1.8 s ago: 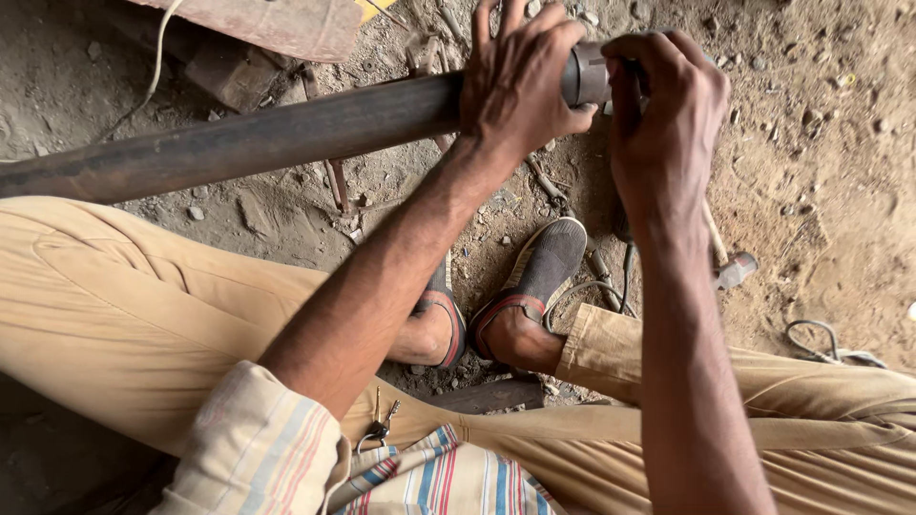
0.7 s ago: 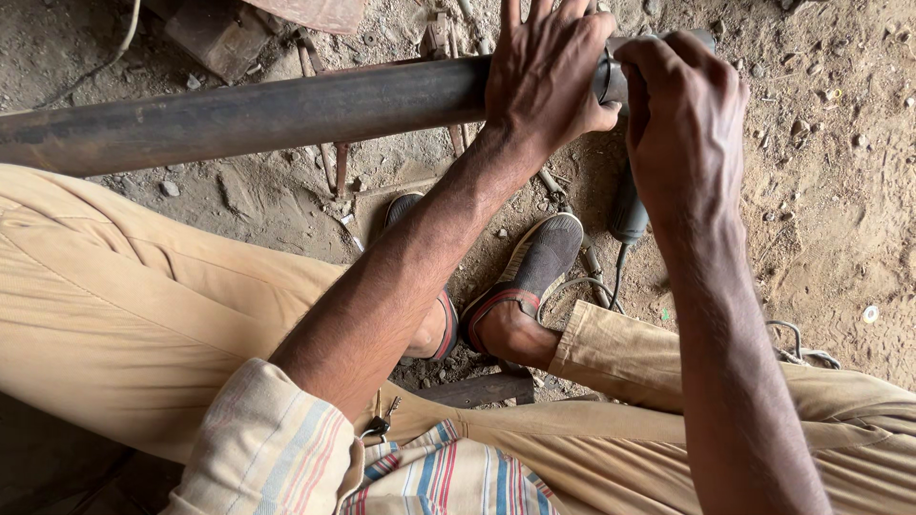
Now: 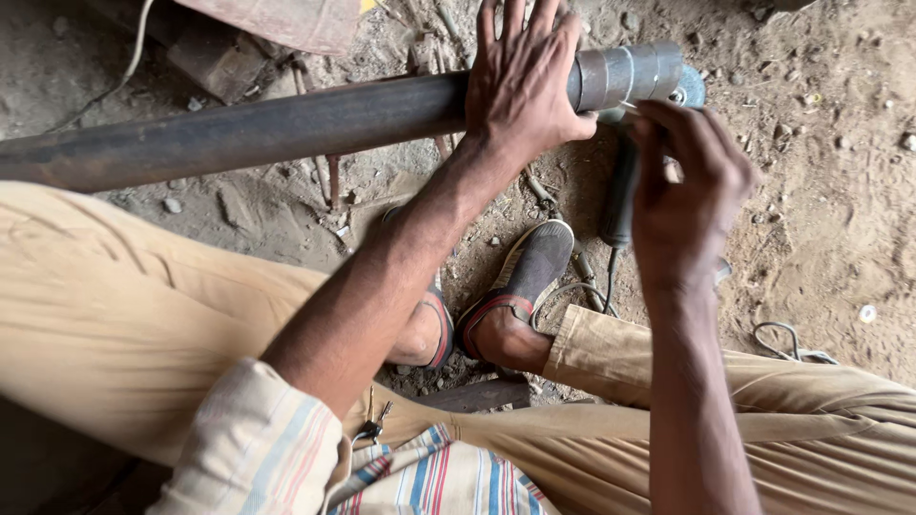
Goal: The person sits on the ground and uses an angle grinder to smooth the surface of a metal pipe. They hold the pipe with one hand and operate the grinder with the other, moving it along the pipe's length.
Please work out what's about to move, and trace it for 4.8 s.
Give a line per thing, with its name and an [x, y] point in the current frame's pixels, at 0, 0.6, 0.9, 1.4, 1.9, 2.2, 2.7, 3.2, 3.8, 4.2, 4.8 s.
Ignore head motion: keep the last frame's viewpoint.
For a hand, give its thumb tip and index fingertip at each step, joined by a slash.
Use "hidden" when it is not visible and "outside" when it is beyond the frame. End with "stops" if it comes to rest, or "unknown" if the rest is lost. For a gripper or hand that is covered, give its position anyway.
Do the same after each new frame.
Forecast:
long dark metal pipe: [341, 119] [327, 112] [334, 112] [341, 112] [346, 113] [345, 112] [347, 110] [349, 110] [361, 119] [362, 122] [369, 123]
small white chalk piece: [630, 106] [619, 212] [612, 215] [608, 214] [606, 215] [607, 215] [606, 216] [615, 150] [590, 94] [588, 74] [623, 120]
metal sleeve ring: [591, 80] [572, 75] [573, 75] [572, 76] [567, 77] [562, 77] [561, 76] [572, 75] [577, 88] [584, 94] [589, 89]
left hand: [585, 114]/[567, 13] [530, 125]/[529, 28] [564, 109]/[564, 20] [572, 107]/[571, 14] [561, 115]/[557, 25] [554, 112]/[550, 33] [550, 115]/[547, 28] [563, 111]/[559, 24] [589, 112]/[580, 25] [597, 114]/[580, 32] [611, 120]/[600, 14]
right hand: [649, 117]/[641, 111] [635, 226]/[632, 219] [628, 225]/[628, 213] [624, 223]/[623, 211] [620, 226]/[619, 216] [621, 225]/[620, 214] [620, 224]/[618, 217] [629, 162]/[630, 152] [607, 97]/[600, 95] [612, 80]/[605, 82] [641, 135]/[631, 129]

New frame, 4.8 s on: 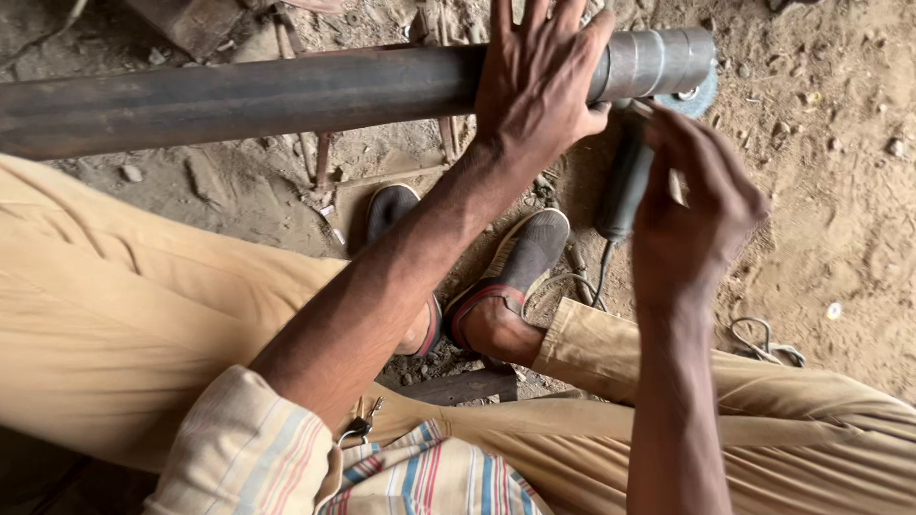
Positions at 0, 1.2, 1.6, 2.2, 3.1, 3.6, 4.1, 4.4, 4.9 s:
long dark metal pipe: [358, 89] [314, 65] [327, 73] [337, 75] [335, 75] [343, 78] stops
small white chalk piece: [641, 109] [622, 240] [628, 235] [623, 237] [616, 71] [612, 49] [611, 53] [609, 79] [609, 63]
metal sleeve ring: [598, 69] [575, 44] [563, 58] [592, 56] [598, 54] [602, 62] stops
left hand: [616, 104]/outside [539, 94]/outside [568, 89]/outside [573, 96]/[582, 1] [581, 92]/[582, 2] [605, 97]/[596, 5] [608, 96]/outside [611, 106]/outside [612, 100]/outside
right hand: [659, 126]/[649, 118] [636, 256]/[638, 242] [641, 250]/[643, 239] [637, 251]/[636, 241] [639, 73]/[625, 75] [634, 58]/[628, 61] [631, 63]/[623, 66] [624, 87]/[619, 88] [625, 70]/[619, 66]

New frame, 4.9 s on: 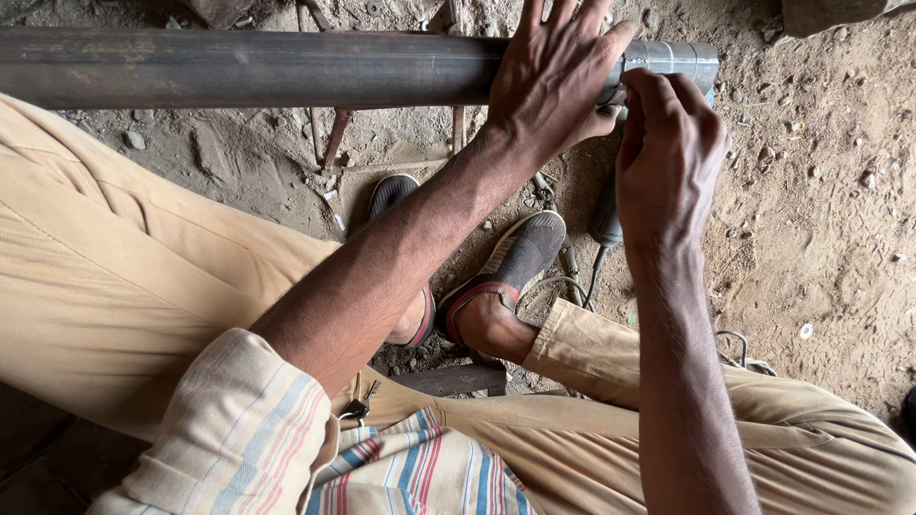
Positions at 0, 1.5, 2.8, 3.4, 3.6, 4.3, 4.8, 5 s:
long dark metal pipe: [358, 69] [323, 56] [320, 62] stops
small white chalk piece: [621, 76] [606, 223] [583, 215] stops
metal sleeve ring: [613, 77] [543, 59] [507, 63] [519, 62] [520, 62] [522, 64] [524, 65] [501, 65]
left hand: [618, 114]/[621, 9] [527, 101]/[535, 27] [488, 92]/[508, 18] [483, 93]/[509, 15] [478, 94]/[502, 20] [489, 106]/[507, 19] [512, 103]/[528, 16] [492, 107]/[501, 22]
right hand: [636, 84]/[630, 80] [618, 238]/[619, 222] [593, 229]/[594, 216] stops

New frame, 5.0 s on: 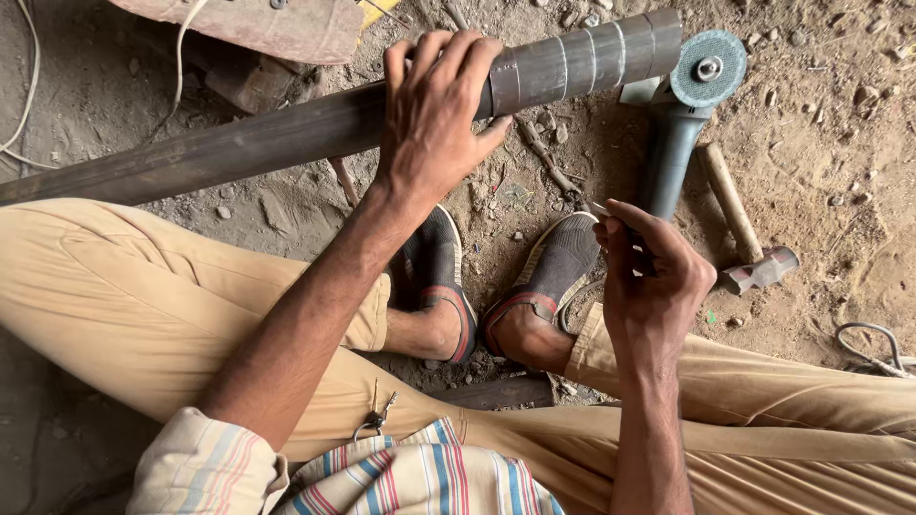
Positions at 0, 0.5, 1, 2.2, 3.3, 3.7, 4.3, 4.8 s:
long dark metal pipe: [341, 123] [347, 122] [352, 123] [348, 119] [361, 124] stops
small white chalk piece: [600, 209] [599, 211] [597, 211] [626, 199] [578, 54] [571, 57] [577, 78] [575, 80]
metal sleeve ring: [504, 82] [546, 72] [544, 74] [562, 64] [585, 77] stops
left hand: [506, 122]/[490, 44] [548, 112]/[536, 35] [547, 108]/[535, 31] [559, 102]/[543, 21] [586, 99]/[565, 28] [590, 100]/[564, 24] [590, 103]/[569, 17] [593, 98]/[571, 12]
right hand: [614, 221]/[612, 207] [613, 221]/[611, 208] [609, 221]/[608, 210] [640, 210]/[641, 193] [597, 55]/[590, 56] [593, 56]/[587, 58] [593, 84]/[586, 84] [594, 89]/[585, 82]

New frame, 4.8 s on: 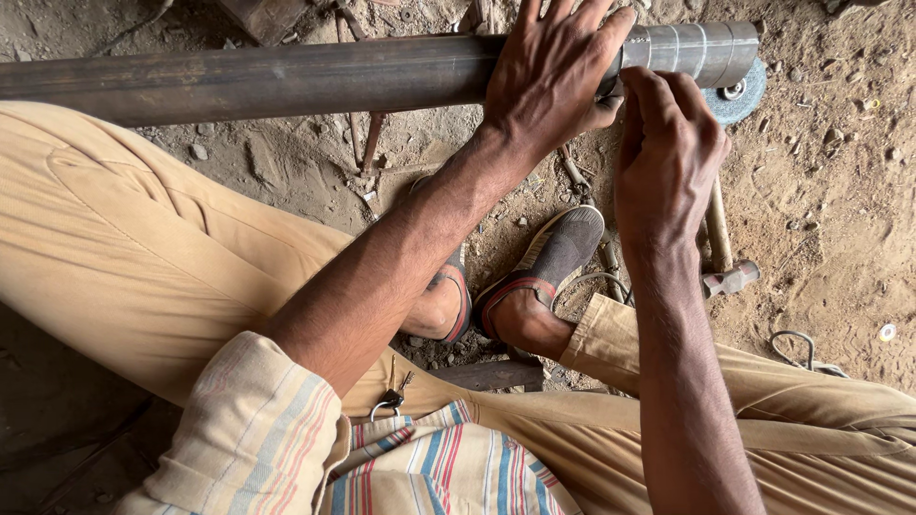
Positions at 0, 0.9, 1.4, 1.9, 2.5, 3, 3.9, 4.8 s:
long dark metal pipe: [376, 77] [374, 80] [380, 79] [384, 75] [381, 74] [362, 65] [374, 68] [380, 66]
small white chalk piece: [620, 73] [625, 35] [627, 47] [612, 97] [718, 39] [652, 228] [644, 217] [643, 218]
metal sleeve ring: [613, 69] [624, 68] [626, 70] [618, 65] [622, 63] [589, 53] [608, 54] [614, 54]
left hand: [615, 94]/[618, 2] [621, 103]/[621, 5] [627, 94]/[620, 7] [610, 78]/outside [615, 102]/outside [554, 85]/outside [588, 93]/outside [591, 92]/outside
right hand: [638, 86]/[628, 77] [645, 31]/[636, 32] [637, 48]/[637, 56] [625, 100]/[617, 93] [746, 55]/[737, 43] [669, 237]/[673, 228] [655, 231]/[660, 220] [654, 233]/[659, 222]

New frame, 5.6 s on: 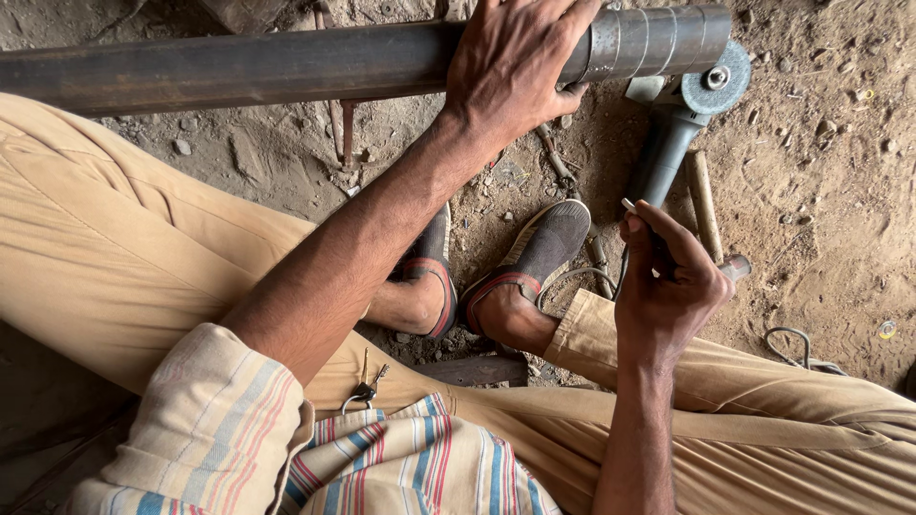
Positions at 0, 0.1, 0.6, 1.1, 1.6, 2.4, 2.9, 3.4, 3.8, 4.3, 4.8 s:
small white chalk piece: [630, 206] [632, 201] [635, 174] [611, 16] [611, 20] [608, 37] [648, 95] [652, 222] [628, 210] [618, 210] [621, 205]
metal sleeve ring: [603, 46] [602, 45] [608, 44] [609, 48] [614, 53] [605, 54] [609, 50] [575, 46] [553, 57] [554, 61] [575, 57]
left hand: [580, 85]/outside [579, 87]/outside [581, 91]/outside [591, 91]/[586, 4] [604, 84]/[599, 4] [599, 97]/[594, 14] [583, 92]/outside [543, 98]/outside [513, 111]/[510, 12] [522, 119]/[519, 9] [572, 104]/outside
right hand: [643, 216]/[647, 207] [644, 215]/[649, 204] [647, 184]/[652, 172] [636, 12]/[628, 17] [630, 10]/[621, 6] [630, 49]/[621, 53] [660, 110]/[659, 103] [660, 234]/[667, 220] [635, 228]/[649, 212] [624, 226]/[637, 209] [628, 222]/[637, 206]

